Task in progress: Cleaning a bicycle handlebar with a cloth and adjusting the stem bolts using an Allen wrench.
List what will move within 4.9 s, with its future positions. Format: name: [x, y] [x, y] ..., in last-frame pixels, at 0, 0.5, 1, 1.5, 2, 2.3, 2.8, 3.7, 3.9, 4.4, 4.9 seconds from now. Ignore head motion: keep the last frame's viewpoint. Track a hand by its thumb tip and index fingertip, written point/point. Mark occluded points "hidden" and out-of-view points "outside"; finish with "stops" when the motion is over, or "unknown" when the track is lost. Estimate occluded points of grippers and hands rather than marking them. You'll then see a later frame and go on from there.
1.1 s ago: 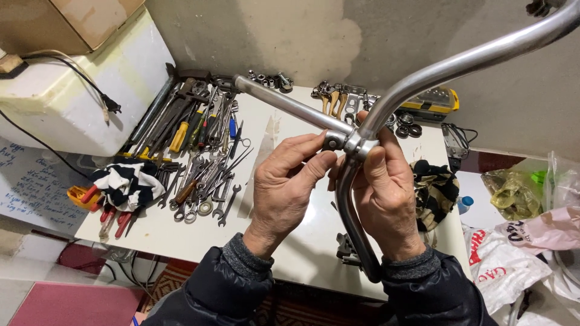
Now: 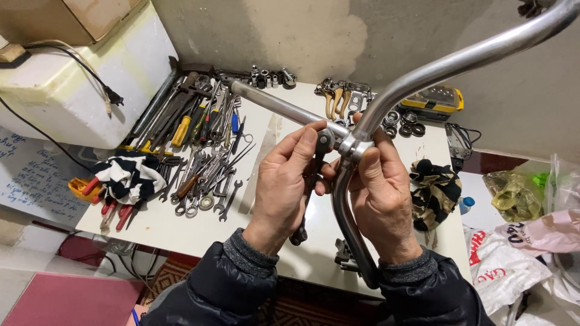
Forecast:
silver bicycle handlebar with stem: [355, 147] [349, 148] [350, 148] [352, 148] [352, 148] [351, 148] [352, 147] [349, 149] [350, 147] [341, 142] [314, 147]
dark metal wrench: [311, 186] [308, 188] [313, 175] hidden hidden hidden [295, 188] [313, 170] [307, 177] [296, 190] [289, 198]
left hand: [309, 136]/[326, 123] [304, 138]/[317, 133] [318, 150]/[325, 143] [324, 155]/[325, 128] [323, 146]/[329, 131] [323, 147]/[327, 125] [306, 139]/[319, 123] [313, 146]/[327, 129] [325, 150]/[328, 127] [316, 139]/[325, 133] [295, 142]/[298, 150]
right hand: [374, 153]/[356, 114] [368, 153]/[351, 117] [368, 153]/[350, 118] [371, 154]/[350, 119] [371, 153]/[351, 117] [369, 154]/[348, 118] [371, 151]/[351, 117] [369, 153]/[347, 120] [369, 152]/[349, 118] [357, 140]/[336, 120] [324, 131]/[307, 143]

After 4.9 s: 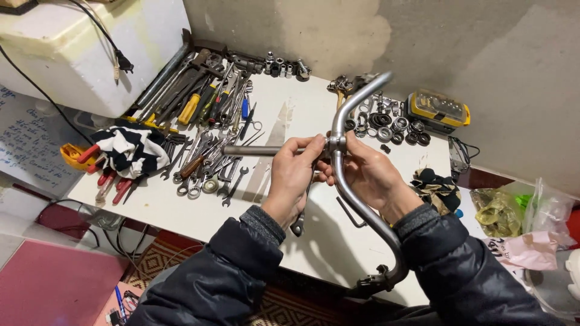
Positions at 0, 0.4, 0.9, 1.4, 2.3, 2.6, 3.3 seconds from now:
silver bicycle handlebar with stem: [336, 143] [314, 145] [313, 152] [318, 154] [323, 153] [327, 154] [329, 153]
dark metal wrench: [305, 192] [300, 196] [309, 199] [310, 197] [314, 187] [323, 186] [329, 186]
left hand: [322, 135]/[320, 144] [302, 143]/[300, 154] [301, 155]/[302, 162] [300, 155]/[300, 157] [304, 154]/[304, 152] [310, 153]/[311, 150] [312, 162]/[310, 156]
right hand: [351, 129]/[328, 138] [324, 129]/[314, 150] [318, 136]/[313, 153] [315, 176]/[329, 147] [314, 196]/[312, 187] [323, 194]/[322, 189] [330, 194]/[330, 187]

